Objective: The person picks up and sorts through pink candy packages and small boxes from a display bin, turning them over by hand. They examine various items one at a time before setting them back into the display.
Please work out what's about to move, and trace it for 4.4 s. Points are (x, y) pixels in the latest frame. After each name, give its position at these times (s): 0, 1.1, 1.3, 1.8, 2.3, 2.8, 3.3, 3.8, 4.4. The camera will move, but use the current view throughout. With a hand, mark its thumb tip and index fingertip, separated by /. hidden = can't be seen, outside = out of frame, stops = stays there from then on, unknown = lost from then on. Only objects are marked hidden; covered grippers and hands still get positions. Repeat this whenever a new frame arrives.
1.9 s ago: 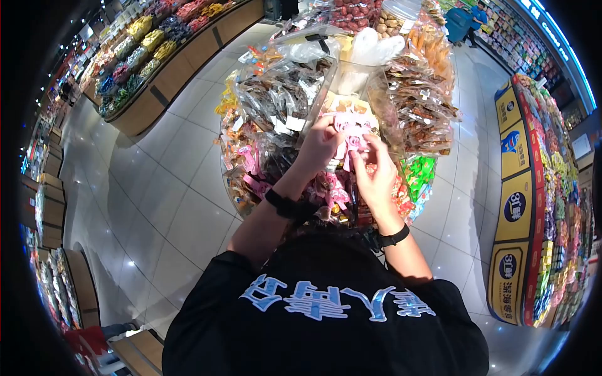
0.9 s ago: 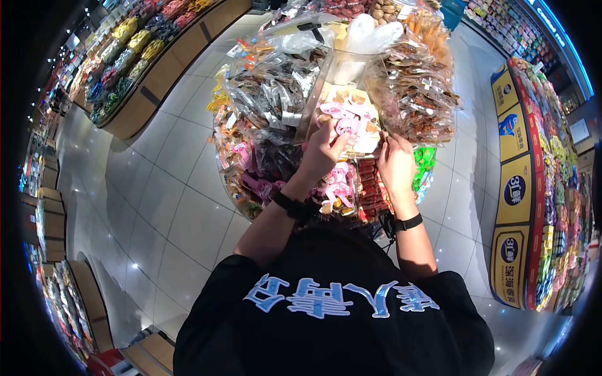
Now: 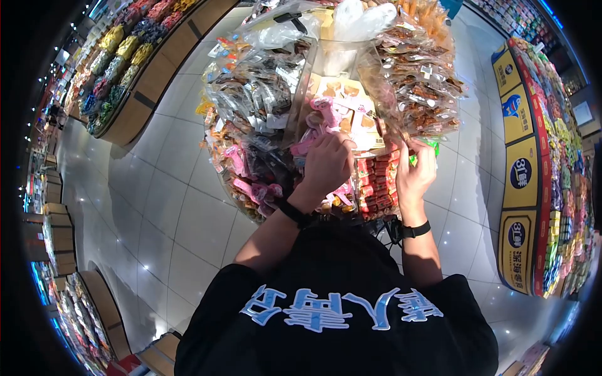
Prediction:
pink lollipop-shaped candy package: hidden (356, 104) (358, 103) (362, 108) (357, 120) (376, 152) (391, 149) (388, 149) (377, 151)
left hand: (350, 151)/(353, 146) (349, 153)/(351, 149) (350, 154)/(352, 150) (349, 154)/(352, 151) (357, 143)/(353, 136) (365, 161)/(367, 149) (372, 156)/(374, 149) stops
right hand: (404, 145)/(409, 145) (356, 124)/(365, 114) (362, 123)/(369, 115) (361, 128)/(369, 127) (375, 143)/(378, 146) (378, 163)/(387, 152) (406, 169)/(419, 169) (397, 163)/(410, 161) (388, 160)/(395, 158)

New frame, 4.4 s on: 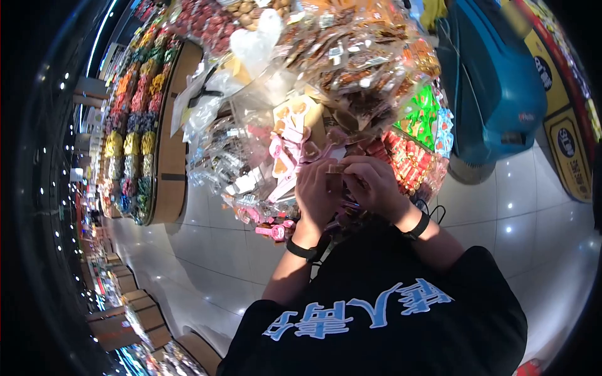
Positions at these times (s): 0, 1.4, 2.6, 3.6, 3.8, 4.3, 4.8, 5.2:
pink lollipop-shaped candy package: (335, 167) (333, 161) (340, 156) hidden hidden hidden hidden hidden
pink lollipop-shaped candy package: hidden hidden hidden hidden hidden (306, 143) (305, 138) (338, 135)
left hand: (338, 173)/(333, 161) (327, 175)/(318, 170) (332, 168)/(326, 155) (337, 171)/(322, 161) (338, 171)/(322, 161) (314, 165)/(300, 148) (309, 153)/(303, 140) (278, 176)/(273, 169)
right hand: (346, 174)/(350, 169) (344, 149)/(347, 142) (352, 144)/(344, 139) (328, 146)/(329, 137) (333, 146)/(332, 135) (308, 153)/(318, 128) (315, 136)/(310, 129) (346, 136)/(347, 136)

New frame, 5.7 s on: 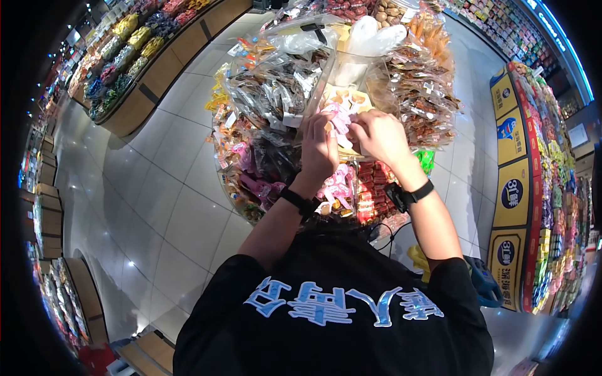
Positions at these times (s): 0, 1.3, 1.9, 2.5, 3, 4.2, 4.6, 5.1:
pink lollipop-shaped candy package: (346, 122) (390, 116) (387, 127) hidden hidden hidden hidden hidden
pink lollipop-shaped candy package: hidden hidden hidden (347, 134) (359, 146) (385, 127) hidden hidden
pink lollipop-shaped candy package: hidden hidden hidden hidden hidden hidden (343, 144) (362, 132)
left hand: (331, 131)/(332, 116) (336, 130)/(339, 118) (330, 132)/(333, 125) (327, 128)/(331, 120) (348, 141)/(347, 126) (330, 136)/(333, 127) (309, 137)/(312, 130) (326, 147)/(329, 138)
right hand: (353, 126)/(360, 122) (396, 117)/(394, 111) (395, 133)/(390, 130) (350, 142)/(357, 139) (367, 159)/(360, 151) (396, 127)/(390, 122) (345, 152)/(347, 140) (358, 137)/(368, 124)

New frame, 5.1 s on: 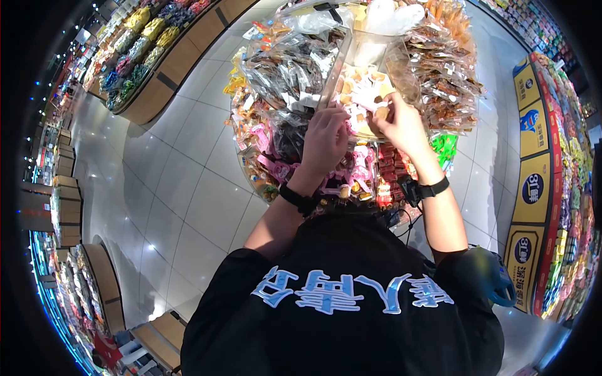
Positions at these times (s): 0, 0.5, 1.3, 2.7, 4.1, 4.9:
pink lollipop-shaped candy package: (381, 113) (402, 125) (404, 128) hidden hidden hidden
left hand: (344, 127)/(347, 118) (362, 140)/(355, 131) (358, 133)/(357, 127) (395, 150)/(398, 144) (403, 151)/(408, 134) (366, 119)/(364, 109)
right hand: (377, 117)/(387, 105) (409, 132)/(406, 129) (404, 129)/(404, 136) (414, 135)/(412, 137) (416, 137)/(412, 140) (429, 139)/(428, 133)

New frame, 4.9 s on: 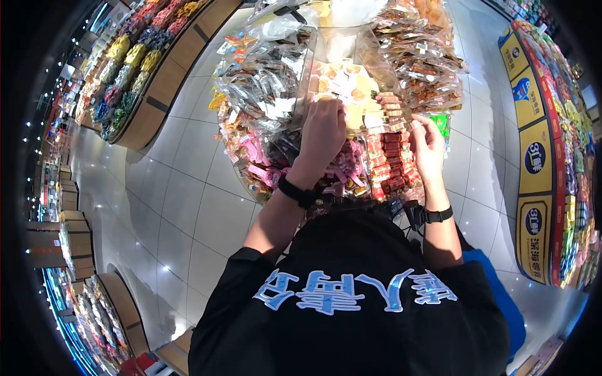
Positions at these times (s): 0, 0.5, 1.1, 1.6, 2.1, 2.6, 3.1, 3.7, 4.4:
pink lollipop-shaped candy package: hidden hidden (358, 96) (363, 105) (349, 98) (345, 105) (355, 121) (356, 133) hidden
pink lollipop-shaped candy package: hidden hidden (331, 106) (322, 113) (322, 108) (331, 111) (339, 124) (341, 134) hidden
left hand: (343, 114)/(340, 104) (342, 111)/(338, 108) (336, 106)/(335, 105) (304, 114)/(306, 105) (306, 117)/(311, 103) (329, 118)/(328, 99) (333, 130)/(332, 117) (342, 141)/(338, 130) (326, 120)/(326, 114)
right hand: (411, 124)/(411, 118) (405, 124)/(404, 117) (374, 100)/(377, 82) (367, 107)/(368, 101) (359, 99)/(361, 93) (354, 105)/(353, 96) (363, 130)/(359, 120) (363, 139)/(362, 132) (350, 115)/(346, 107)

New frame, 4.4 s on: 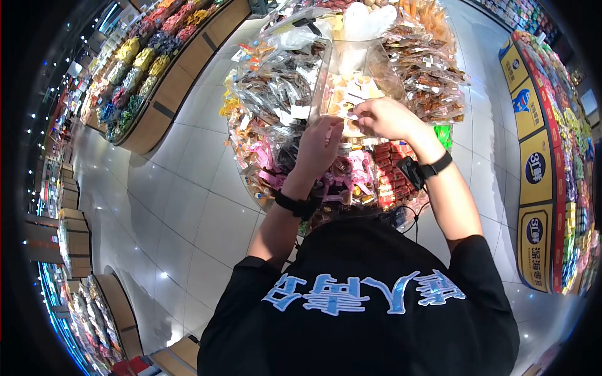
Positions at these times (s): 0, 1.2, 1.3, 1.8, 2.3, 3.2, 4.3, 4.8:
pink lollipop-shaped candy package: (352, 117) (349, 110) (352, 111) (346, 122) (354, 113) (360, 106) (388, 103) (394, 99)
left hand: (340, 126)/(340, 122) (342, 120)/(341, 123) (346, 121)/(344, 124) (353, 124)/(350, 118) (318, 112)/(324, 112) (322, 125)/(325, 111) (339, 144)/(330, 135) (339, 137)/(331, 124)
right hand: (361, 123)/(358, 115) (364, 127)/(358, 118) (364, 129)/(360, 121) (360, 120)/(358, 115) (359, 113)/(350, 103) (361, 115)/(358, 110) (399, 111)/(391, 101) (402, 106)/(392, 92)

